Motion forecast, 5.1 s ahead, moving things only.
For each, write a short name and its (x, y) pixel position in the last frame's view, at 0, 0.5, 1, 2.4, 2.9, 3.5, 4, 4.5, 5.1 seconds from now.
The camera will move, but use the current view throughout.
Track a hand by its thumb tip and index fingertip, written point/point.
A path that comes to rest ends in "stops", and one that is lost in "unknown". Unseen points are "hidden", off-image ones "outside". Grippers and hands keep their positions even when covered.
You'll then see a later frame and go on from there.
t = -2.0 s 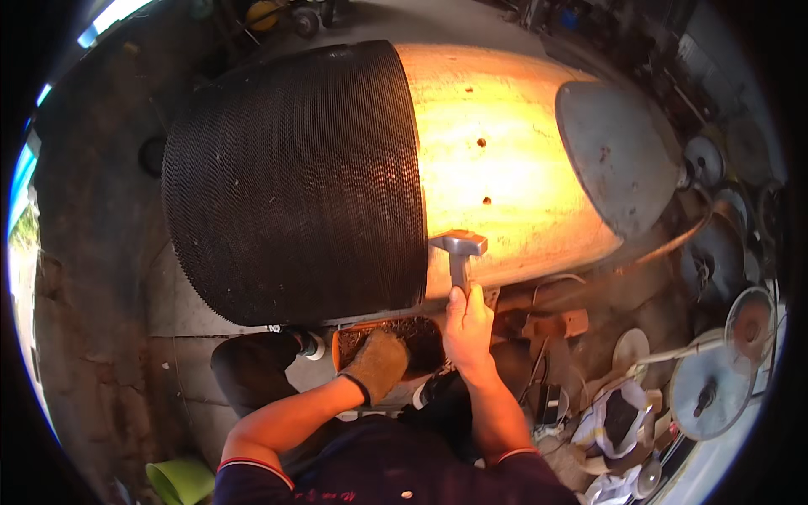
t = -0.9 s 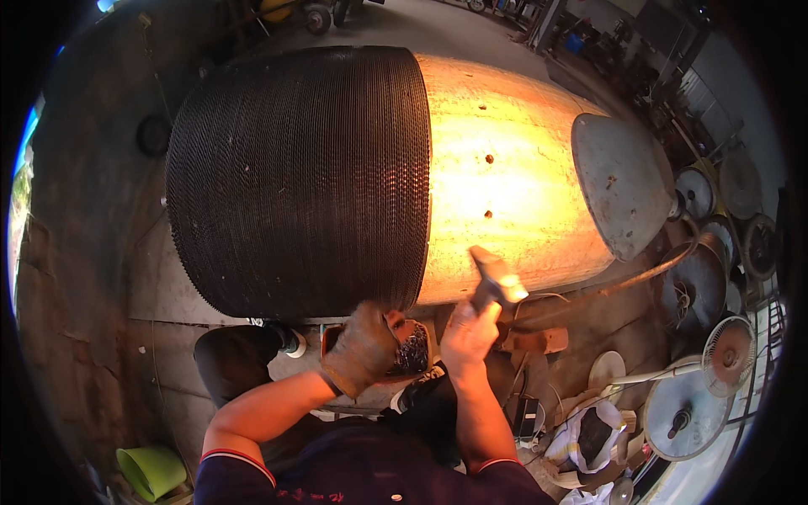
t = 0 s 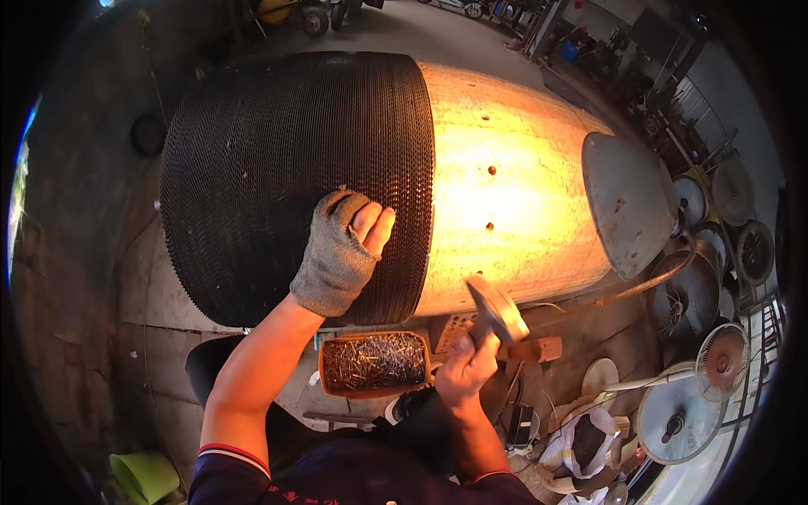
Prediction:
steel-headed hammer: (492, 317) (455, 276) (437, 299) (456, 303) (458, 295) (530, 348) (449, 295) (494, 333) (474, 322)
large wooden roller half covered in black toothed strips: (417, 187) (416, 194) (417, 211) stops
left hand: (375, 233)/(390, 210) (370, 219)/(387, 196) (396, 257)/(413, 234) (390, 371)/(388, 364) (372, 382)/(370, 378) (373, 387)/(371, 381) (381, 378)/(379, 374) (394, 372)/(395, 369) (379, 379)/(382, 369)
right hand: (462, 332)/(470, 316) (444, 310)/(452, 309) (432, 333)/(440, 329) (453, 330)/(458, 327) (450, 326)/(458, 328) (493, 355)/(482, 349) (441, 322)/(448, 324) (454, 341)/(463, 331) (447, 336)/(458, 328)

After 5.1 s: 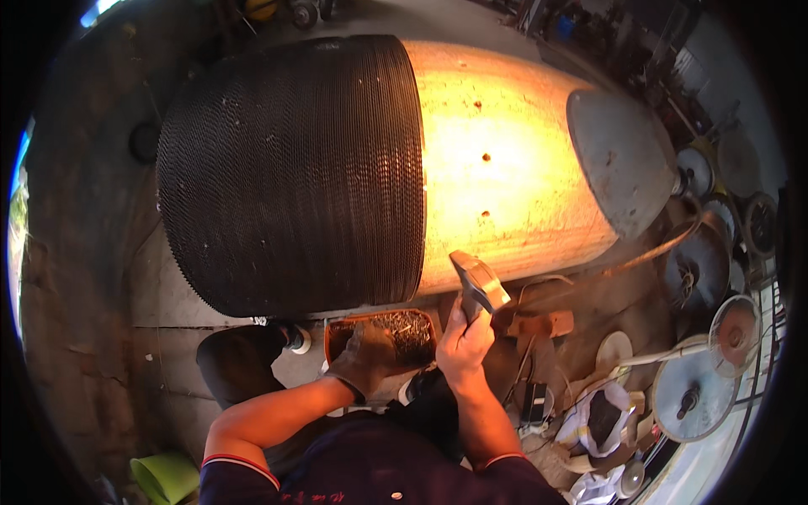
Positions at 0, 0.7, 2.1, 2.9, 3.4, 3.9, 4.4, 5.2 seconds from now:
steel-headed hammer: (477, 289) (450, 276) (452, 273) (462, 255) (445, 254) (512, 278) (484, 244) (457, 251)
left hand: (385, 357)/(388, 347) (386, 341)/(379, 338) (401, 244)/(421, 212) (410, 256)/(413, 202) (377, 363)/(373, 353) (384, 361)/(383, 353) (376, 283)/(393, 273) (363, 192)/(376, 175)
right hand: (450, 306)/(461, 296) (441, 305)/(437, 319) (450, 311)/(449, 309) (463, 294)/(465, 293) (445, 290)/(449, 288) (466, 295)/(462, 293) (478, 278)/(456, 295) (449, 291)/(456, 291)

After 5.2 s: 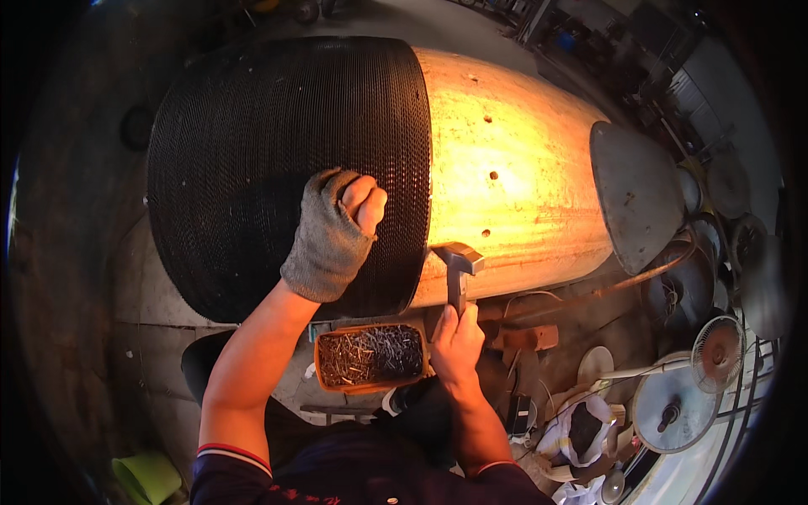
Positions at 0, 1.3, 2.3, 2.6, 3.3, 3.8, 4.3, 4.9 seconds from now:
steel-headed hammer: (457, 269) (439, 286) (451, 280) (446, 273) (477, 298) (443, 268) (532, 344) (480, 291)
left hand: (370, 205)/(388, 190) (405, 252)/(424, 222) (425, 252)/(434, 212) (431, 251)/(430, 206) (416, 294)/(422, 248) (374, 369)/(371, 368) (374, 371)/(369, 368) (380, 373)/(377, 370)
right hand: (447, 309)/(453, 308) (436, 323)/(443, 317) (448, 317)/(464, 304) (444, 316)/(456, 305) (462, 327)/(476, 315) (445, 311)/(451, 297) (490, 340)/(484, 325) (459, 325)/(464, 317)

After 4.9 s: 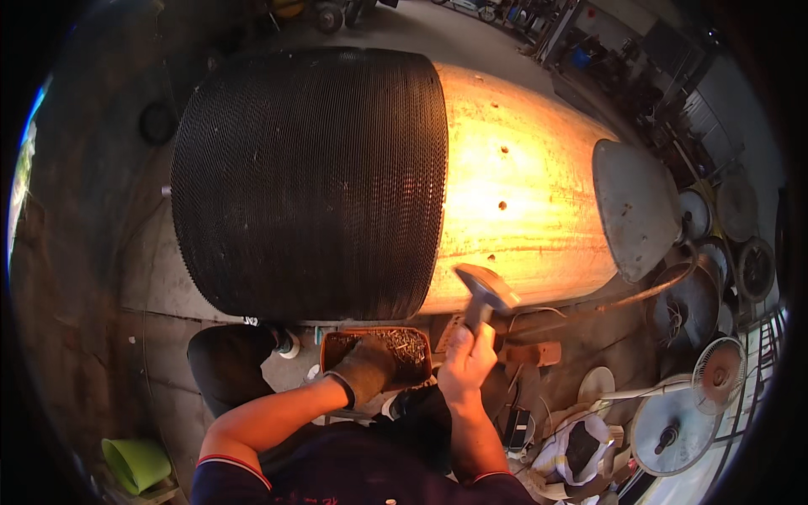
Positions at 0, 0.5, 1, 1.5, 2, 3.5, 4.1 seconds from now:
steel-headed hammer: (484, 297) (524, 327) (461, 276) (464, 287) (449, 299) (453, 286) (451, 284)
large wooden roller half covered in black toothed strips: (431, 184) (431, 184) (427, 181) (417, 192) stops
left hand: (382, 375)/(379, 372) (395, 377)/(398, 369) (381, 230)/(399, 216) (363, 173)/(382, 156) (409, 270)/(437, 244) (376, 370)/(374, 368) (389, 279)/(407, 270)
right hand: (462, 328)/(468, 322) (483, 326)/(482, 317) (459, 316)/(463, 309) (449, 322)/(452, 322) (442, 332)/(449, 327) (444, 319)/(442, 323) (447, 314)/(447, 322)

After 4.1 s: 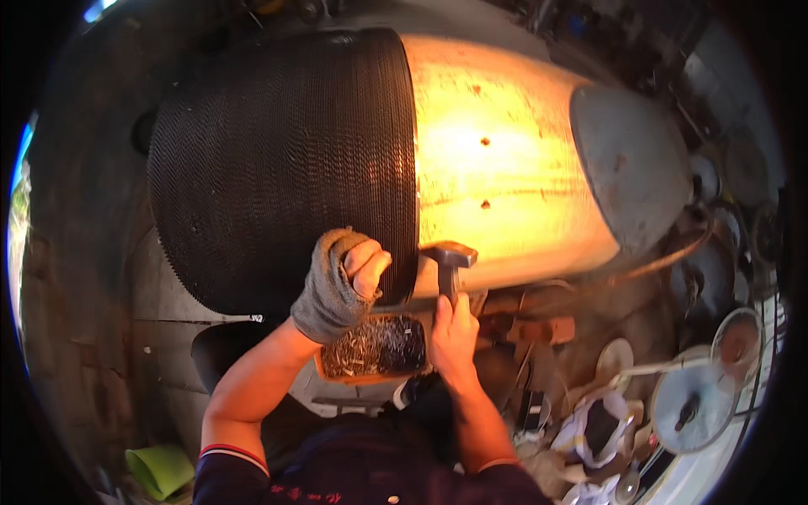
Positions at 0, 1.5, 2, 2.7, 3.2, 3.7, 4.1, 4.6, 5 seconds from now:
steel-headed hammer: (448, 265) (517, 313) (471, 262) (446, 274) (441, 266) (445, 264) (457, 279) (468, 277) (485, 298)
left hand: (375, 265)/(390, 255) (377, 181)/(387, 163) (367, 163)/(381, 136) (404, 254)/(428, 227) (420, 250)/(421, 209) (413, 275)/(404, 222) (216, 431)/(207, 434) (245, 438)/(240, 438) (218, 423)/(208, 415)
right hand: (445, 297)/(447, 306) (462, 305)/(467, 299) (455, 293)/(462, 288) (442, 312)/(451, 305) (441, 311)/(451, 302) (444, 310)/(451, 304) (447, 317)/(437, 319) (450, 314)/(446, 311) (454, 322)/(461, 311)

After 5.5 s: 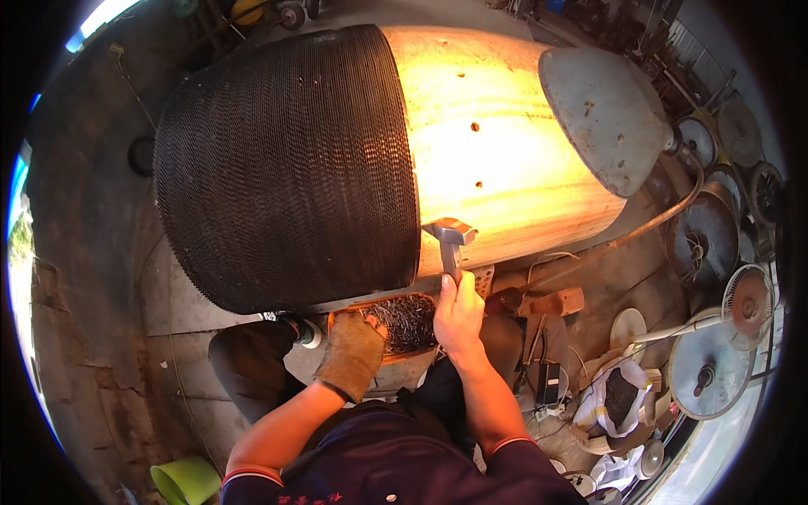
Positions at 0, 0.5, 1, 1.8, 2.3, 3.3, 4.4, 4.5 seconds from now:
steel-headed hammer: (451, 244) (518, 294) (456, 255) (505, 290) (474, 252) (453, 254) (495, 283) (452, 250)
left hand: (373, 348)/(374, 341) (377, 352)/(376, 345) (380, 352)/(379, 345) (401, 306)/(398, 297) (373, 223)/(379, 210) (404, 237)/(424, 203) (387, 352)/(384, 338) (384, 348)/(379, 341)
right hand: (447, 285)/(453, 279) (459, 291)/(464, 286) (454, 287)/(460, 287) (465, 300)/(471, 292) (460, 288)/(465, 277) (450, 288)/(452, 284) (464, 292)/(469, 278) (458, 288)/(464, 280)

